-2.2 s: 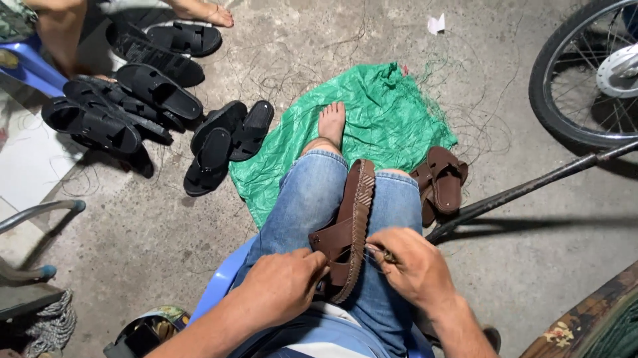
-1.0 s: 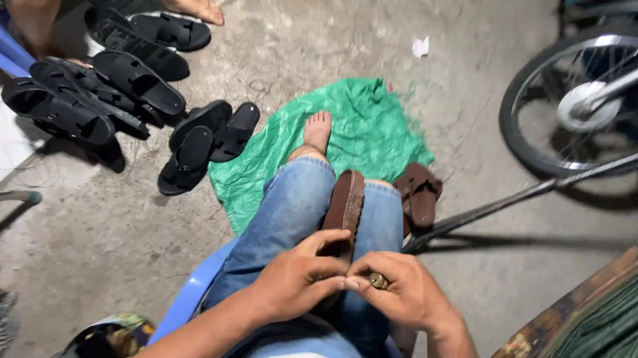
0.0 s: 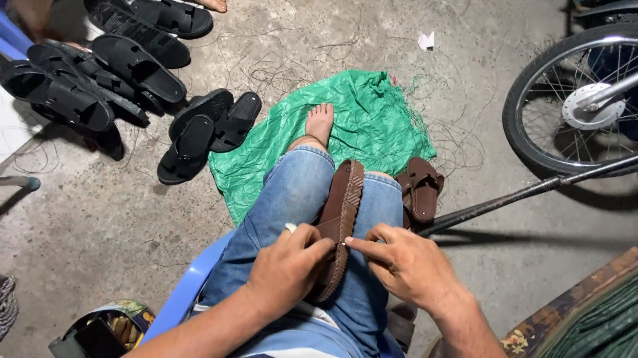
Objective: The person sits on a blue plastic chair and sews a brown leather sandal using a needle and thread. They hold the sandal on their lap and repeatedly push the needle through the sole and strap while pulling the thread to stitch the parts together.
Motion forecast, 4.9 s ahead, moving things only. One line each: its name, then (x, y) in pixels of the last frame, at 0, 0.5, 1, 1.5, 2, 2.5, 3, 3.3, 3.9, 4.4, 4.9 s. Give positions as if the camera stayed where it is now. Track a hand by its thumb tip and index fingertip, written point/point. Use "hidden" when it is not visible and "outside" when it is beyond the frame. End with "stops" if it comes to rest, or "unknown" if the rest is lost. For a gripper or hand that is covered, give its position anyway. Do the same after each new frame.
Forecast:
brass-handled stitching awl: (381, 262) (366, 261) (354, 255) (357, 251) (366, 249) (364, 250) (360, 239) (359, 236) (377, 245) (394, 254) (353, 262)
left hand: (323, 261)/(329, 246) (338, 262)/(341, 252) (337, 261)/(338, 256) (329, 299)/(330, 300) (341, 274)/(347, 275) (340, 269)/(345, 267) (325, 261)/(320, 242) (325, 256)/(324, 241) (334, 255)/(352, 229) (331, 269)/(330, 238) (325, 252)/(321, 241)
right hand: (373, 263)/(346, 241) (370, 267)/(350, 243) (353, 254)/(353, 245) (357, 258)/(348, 242) (359, 255)/(350, 246) (359, 254)/(350, 246) (359, 248)/(356, 248) (353, 247)/(350, 244) (388, 274)/(364, 253) (366, 256)/(364, 255) (337, 254)/(337, 246)

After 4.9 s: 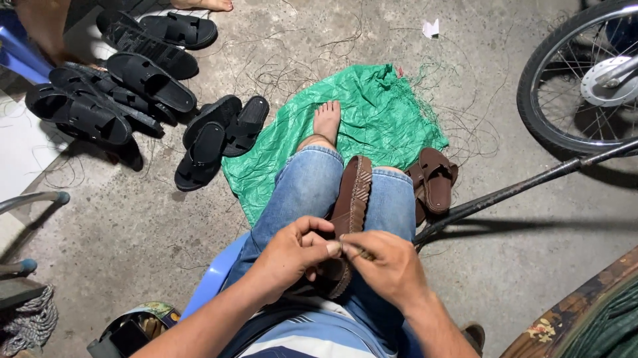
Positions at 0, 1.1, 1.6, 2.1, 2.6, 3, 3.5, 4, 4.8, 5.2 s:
brass-handled stitching awl: (364, 254) (381, 252) (396, 254) (388, 256) (388, 246) (387, 255) (386, 256) (388, 240) (393, 254) (390, 251)
left hand: (336, 245)/(332, 235) (292, 269)/(307, 284) (287, 238)/(275, 210) (314, 267)/(300, 255) (286, 302)/(301, 318) (326, 257)/(318, 269) (311, 260)/(317, 269) (215, 183)/(190, 209) (338, 243)/(334, 221) (338, 238)/(345, 217)
right hand: (348, 247)/(347, 240) (370, 252)/(365, 236) (381, 253)/(381, 228) (370, 258)/(365, 233) (371, 242)/(369, 238) (363, 252)/(361, 248) (362, 249)/(363, 248) (395, 246)/(380, 220) (383, 254)/(357, 232) (383, 252)/(356, 232)

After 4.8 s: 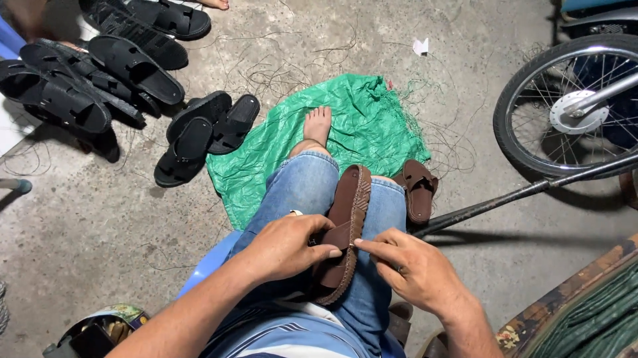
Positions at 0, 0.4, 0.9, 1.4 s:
left hand: (338, 252)/(332, 230) (336, 247)/(343, 226) (335, 253)/(345, 225) (307, 302)/(317, 296)
right hand: (380, 265)/(356, 242) (380, 262)/(354, 241) (364, 264)/(358, 249) (378, 253)/(363, 250)

